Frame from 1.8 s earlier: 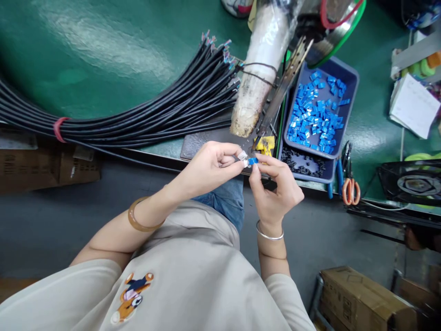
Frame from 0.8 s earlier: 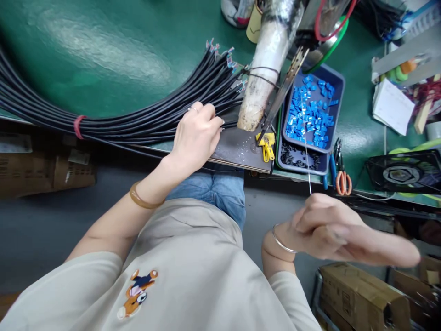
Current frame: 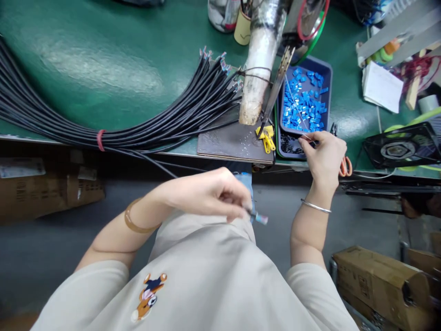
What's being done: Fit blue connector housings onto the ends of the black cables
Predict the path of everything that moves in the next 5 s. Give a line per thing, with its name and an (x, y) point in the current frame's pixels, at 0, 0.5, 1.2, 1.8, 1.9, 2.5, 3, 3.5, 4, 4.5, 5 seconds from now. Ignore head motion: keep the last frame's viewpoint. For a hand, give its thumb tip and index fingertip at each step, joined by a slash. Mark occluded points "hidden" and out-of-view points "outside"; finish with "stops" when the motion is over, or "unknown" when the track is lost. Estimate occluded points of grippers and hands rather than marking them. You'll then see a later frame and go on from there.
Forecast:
black cable: (153, 162) (151, 164) (165, 155) (172, 153) (172, 154) (167, 152) stops
small black plastic clip: hidden hidden (260, 155) (256, 156) (256, 157) (253, 175) (277, 156) (254, 152) (256, 158) (258, 156) (264, 150)
thin silver solder wire: (293, 110) (293, 102) (270, 127) (264, 138) (264, 138) (263, 140) (276, 134) (266, 135) (264, 138) (261, 140) (266, 137)
left hand: (250, 220)/(242, 226) (234, 155)/(231, 149) (254, 157)/(248, 158) (255, 159)/(249, 165) (255, 160)/(249, 166) (251, 179)/(248, 181) (251, 155)/(249, 158) (256, 155)/(245, 157) (251, 161)/(251, 164) (248, 151)/(241, 155) (252, 152)/(245, 157)
right hand: (303, 139)/(301, 139) (297, 140)/(294, 140) (264, 155)/(263, 153) (257, 155)/(255, 154) (257, 156)/(256, 155) (252, 172)/(252, 175) (280, 153)/(279, 153) (255, 152)/(253, 153) (259, 158)/(257, 160) (258, 156)/(258, 159) (264, 151)/(263, 149)

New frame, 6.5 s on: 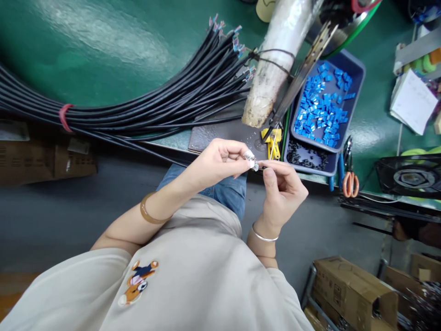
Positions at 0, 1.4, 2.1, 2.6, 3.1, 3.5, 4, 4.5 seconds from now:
small black plastic clip: (261, 166) (277, 166) (259, 162) (258, 163) (251, 167) (248, 169) (257, 194) hidden
thin silver solder wire: (272, 149) hidden (268, 144) (269, 144) (269, 146) (267, 147) (329, 108) hidden
left hand: (255, 165)/(249, 170) (256, 163)/(250, 166) (254, 163)/(253, 165) (254, 165)/(255, 168) (247, 173)/(244, 164) (246, 173)/(248, 159) (249, 194)/(253, 203) (249, 153)/(246, 156)
right hand: (265, 167)/(262, 165) (277, 165)/(274, 162) (262, 161)/(259, 158) (261, 161)/(258, 159) (254, 166)/(254, 164) (250, 168)/(251, 171) (334, 148)/(337, 151) (320, 127)/(324, 129)

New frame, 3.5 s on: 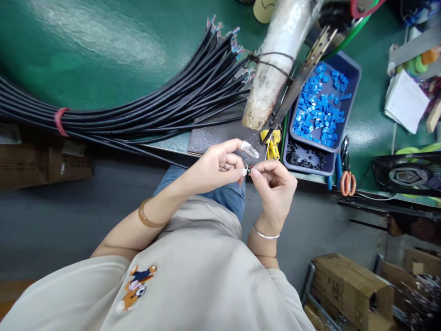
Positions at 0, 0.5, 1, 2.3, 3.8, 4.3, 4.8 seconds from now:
black cable: (145, 153) (148, 157) (137, 156) (150, 155) (158, 152) stops
blue connector housing: hidden hidden hidden (263, 160) (267, 145) stops
small black plastic clip: (249, 171) (258, 196) hidden hidden hidden hidden hidden
thin silver solder wire: (267, 149) (327, 110) hidden hidden hidden hidden hidden
left hand: (247, 175)/(249, 161) (250, 196)/(254, 204) (250, 155)/(247, 158) (258, 163)/(249, 162) (256, 150)/(256, 154) (253, 149)/(255, 153) (254, 151)/(252, 156)
right hand: (250, 170)/(252, 173) (332, 149)/(335, 151) (318, 127)/(322, 130) (265, 169)/(264, 169) (265, 158)/(266, 162) stops

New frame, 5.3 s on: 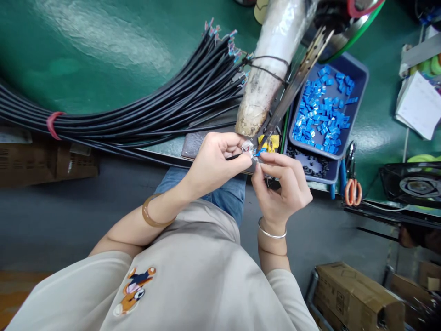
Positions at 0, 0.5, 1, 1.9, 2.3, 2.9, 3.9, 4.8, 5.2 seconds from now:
blue connector housing: (258, 154) (259, 157) (260, 154) (257, 155) (254, 160) (253, 162) (260, 155) (258, 161) (258, 158)
left hand: (249, 158)/(247, 163) (250, 161)/(247, 165) (249, 157)/(247, 161) (248, 159)/(244, 163) (251, 160)/(245, 160) (247, 168)/(243, 167) (250, 157)/(245, 160) (250, 164)/(243, 169) (252, 162)/(247, 166)
right hand: (257, 166)/(258, 170) (260, 165)/(258, 166) (258, 163)/(257, 166) (257, 165)/(255, 169) (257, 166)/(255, 169) (255, 168)/(256, 173) (257, 166)/(257, 169) (326, 194)/(346, 189) (259, 171)/(260, 173)

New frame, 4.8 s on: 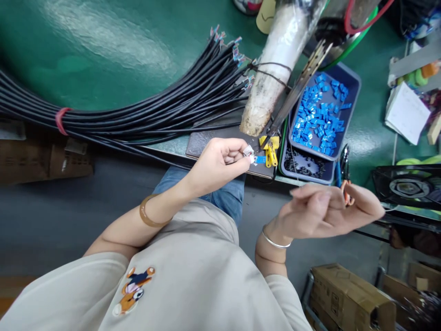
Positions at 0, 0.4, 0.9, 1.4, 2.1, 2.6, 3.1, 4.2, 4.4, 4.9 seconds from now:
thin silver solder wire: hidden (266, 170) (261, 159) (260, 158) hidden hidden hidden hidden hidden hidden
left hand: (253, 163)/(247, 167) (254, 161)/(250, 165) (254, 157)/(253, 161) (253, 158)/(250, 162) (255, 159)/(250, 164) (255, 162)/(249, 166) (250, 166)/(246, 168) (249, 169)/(245, 172) (249, 170)/(245, 173) (247, 171)/(250, 175)
right hand: (325, 189)/(343, 184) (261, 169)/(262, 171) (262, 168)/(264, 171) (261, 165)/(262, 169) (260, 168)/(261, 172) (258, 171)/(260, 177) (258, 171)/(261, 177) (268, 171)/(266, 162) (264, 176)/(262, 164) (264, 172)/(265, 164)

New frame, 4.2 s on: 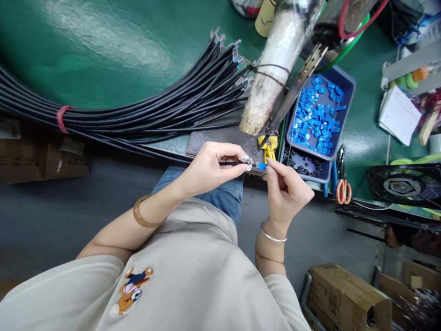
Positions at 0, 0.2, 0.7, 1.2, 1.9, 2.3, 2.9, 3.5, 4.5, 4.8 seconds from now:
black cable: (146, 153) (146, 153) (147, 152) (146, 153) (147, 153) (147, 154) (152, 153) (155, 151) (153, 151) (151, 151)
blue connector housing: (262, 166) (259, 167) (262, 166) (260, 167) (258, 167) (259, 160) (260, 151) (260, 153) (260, 154) (259, 159)
left hand: (249, 168)/(244, 171) (249, 169)/(245, 172) (247, 169)/(249, 174) (251, 174)/(250, 170) (252, 169)/(246, 165) (253, 164)/(246, 168) (253, 154)/(251, 158) (254, 157)/(249, 161) (252, 159)/(249, 162) (250, 164)/(247, 161)
right hand: (267, 170)/(265, 161) (263, 175)/(261, 163) (263, 171)/(264, 163) (254, 171)/(254, 173) (263, 167)/(259, 175) (289, 170)/(300, 158) (260, 165)/(264, 165) (260, 165)/(263, 164) (259, 165)/(260, 168) (265, 166)/(267, 165)

